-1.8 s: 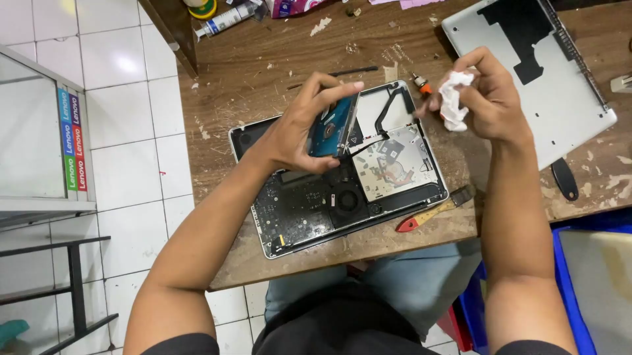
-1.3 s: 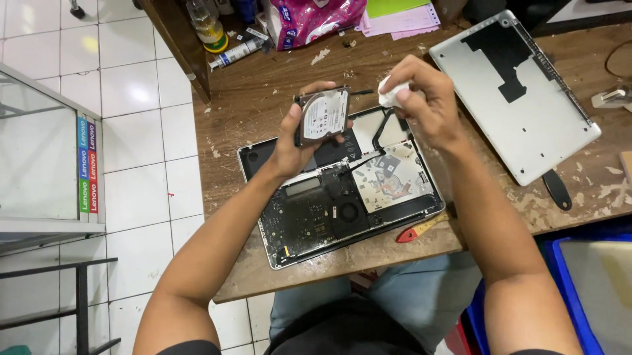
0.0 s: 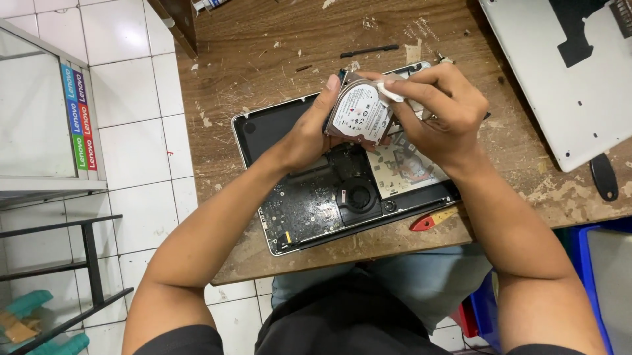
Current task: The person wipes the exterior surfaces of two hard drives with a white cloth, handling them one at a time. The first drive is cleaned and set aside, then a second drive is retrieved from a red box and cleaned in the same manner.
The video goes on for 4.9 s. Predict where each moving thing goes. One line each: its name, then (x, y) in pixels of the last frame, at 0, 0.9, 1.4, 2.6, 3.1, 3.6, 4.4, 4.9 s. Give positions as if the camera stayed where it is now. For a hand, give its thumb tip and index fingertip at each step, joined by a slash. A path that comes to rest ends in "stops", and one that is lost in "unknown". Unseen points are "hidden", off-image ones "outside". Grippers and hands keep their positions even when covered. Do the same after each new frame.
hard drive with blue circuit board: (360, 110) (367, 101) (369, 106) (348, 91) (345, 97) (346, 95) (354, 103) (361, 98)
crumpled white cloth: (391, 93) (386, 106) (376, 120) (391, 121) (439, 95) (430, 104) (415, 89) (425, 74)
left hand: (334, 79)/(383, 79) (369, 120)/(387, 60) (361, 106)/(387, 63) (303, 60)/(367, 50) (291, 58)/(374, 54) (291, 58)/(371, 51) (364, 123)/(377, 57) (363, 102)/(359, 62)
right hand: (390, 86)/(392, 83) (391, 109)/(386, 107) (377, 113)/(370, 114) (377, 113)/(376, 110) (423, 78)/(431, 78) (414, 97)/(423, 97) (396, 82)/(389, 79) (408, 66)/(402, 63)

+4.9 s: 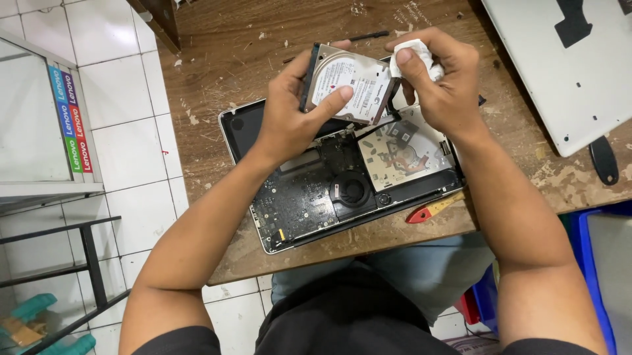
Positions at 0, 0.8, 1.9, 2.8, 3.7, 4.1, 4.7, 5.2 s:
hard drive with blue circuit board: (350, 87) (340, 87) (354, 107) (348, 104) (336, 92) (354, 70) (368, 90) (359, 89)
crumpled white cloth: (416, 59) (383, 91) (380, 114) (385, 125) (398, 111) (423, 79) (435, 61) (405, 82)
left hand: (351, 92)/(345, 49) (346, 85)/(344, 63) (360, 113)/(372, 79) (339, 106)/(374, 68) (329, 74)/(346, 48) (377, 120)/(329, 22) (353, 98)/(351, 78) (354, 98)/(337, 86)
right hand: (397, 52)/(392, 49) (370, 81)/(369, 78) (366, 111)/(374, 102) (370, 115)/(373, 117) (357, 111)/(361, 112) (388, 72)/(394, 81) (421, 38)/(413, 33) (375, 73)/(386, 72)

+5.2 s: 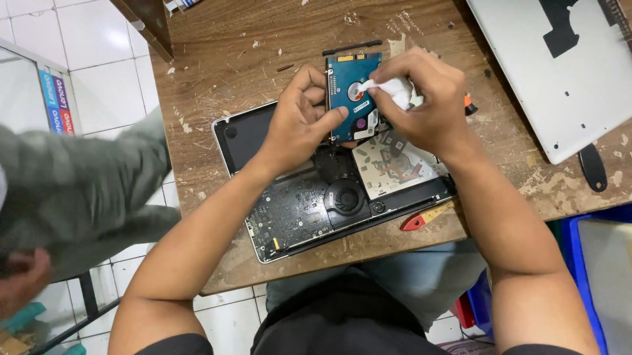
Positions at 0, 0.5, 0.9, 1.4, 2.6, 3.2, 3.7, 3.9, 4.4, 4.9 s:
hard drive with blue circuit board: (353, 98) (352, 98) (342, 103) (334, 103) (338, 96) (333, 98) stops
crumpled white cloth: (397, 93) (387, 113) (400, 102) (391, 109) (382, 103) (387, 94) (425, 62) (428, 59) (423, 61) (419, 67)
left hand: (347, 107)/(331, 96) (345, 106)/(329, 95) (346, 100)/(337, 71) (330, 85)/(333, 67) (337, 96)/(317, 45) (313, 80)/(308, 57) (115, 171)/(126, 157) (64, 243)/(78, 233) outside (160, 349)/(170, 317)
right hand: (367, 84)/(378, 83) (364, 106)/(369, 110) (381, 88)/(382, 90) (372, 92)/(373, 96) (357, 100)/(363, 89) (368, 87)/(369, 88) (408, 64)/(405, 56) (411, 62)/(406, 54) (406, 67)/(404, 59) (402, 76)/(403, 66)

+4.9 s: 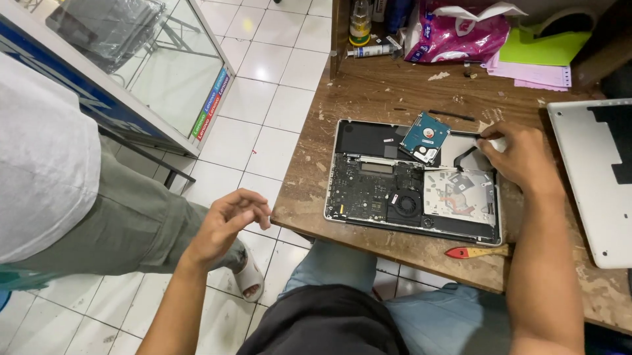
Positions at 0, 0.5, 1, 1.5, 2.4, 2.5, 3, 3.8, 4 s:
crumpled white cloth: (497, 144) (462, 154) (434, 154) (425, 154) (440, 166) (442, 165) (475, 151) (444, 163) (442, 164)
left hand: (254, 214)/(265, 204) (378, 170)/(382, 163) (415, 159)/(425, 135) (413, 159)/(421, 138) (412, 166)/(431, 130) (418, 169)/(442, 121) (421, 167)/(439, 93) (412, 177)/(456, 131) (410, 181)/(455, 135)
right hand: (481, 145)/(484, 140) (458, 160)/(460, 149) (435, 152)/(432, 152) (427, 150)/(426, 149) (431, 163)/(430, 161) (433, 159)/(430, 156) (467, 135)/(473, 129) (454, 155)/(455, 152) (457, 153)/(454, 152)

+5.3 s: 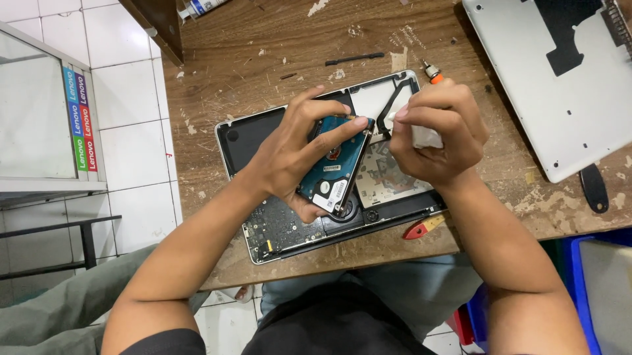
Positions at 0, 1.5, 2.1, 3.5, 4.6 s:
hard drive with blue circuit board: (334, 163) (329, 114) (334, 96) (328, 112) (328, 112)
crumpled white cloth: (423, 134) (386, 98) (377, 103) stops
hard drive with green circuit board: hidden outside outside (86, 125) outside
small red plastic box: hidden (79, 126) (152, 72) (229, 11) (212, 12)
left hand: (311, 223)/(359, 126) (343, 149)/(343, 76) (341, 145)/(328, 89) (278, 60)/(233, 14) (231, 55)/(271, 34)
right hand: (403, 113)/(403, 115) (360, 98)/(367, 93) (191, 143)/(165, 42) (255, 24)/(264, 19) (218, 15)/(237, 18)

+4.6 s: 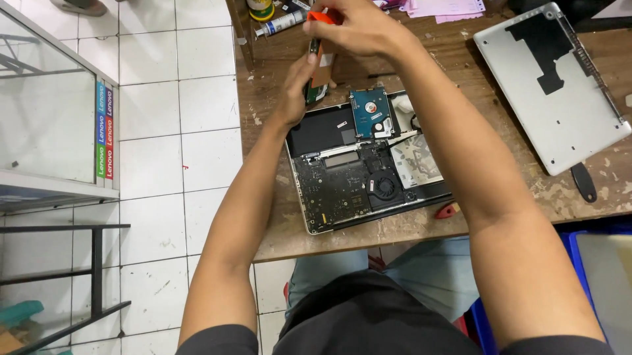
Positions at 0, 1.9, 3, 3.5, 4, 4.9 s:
hard drive with green circuit board: (318, 69) (307, 50) (331, 58) (397, 61) (397, 81) (356, 45)
small red plastic box: (322, 19) hidden (318, 44) (309, 45) (299, 47) (299, 47)
left hand: (310, 57)/(331, 49) (283, 27)/(332, 30) (288, 49)/(296, 32) (322, 60)/(334, 44) (304, 54)/(363, 45) (295, 50)/(351, 41)
right hand: (307, 27)/(315, 32) (320, 13)/(325, 24) (324, 36)/(332, 21) (465, 103)/(465, 91) (413, 119)/(406, 99) (377, 134)/(393, 93)

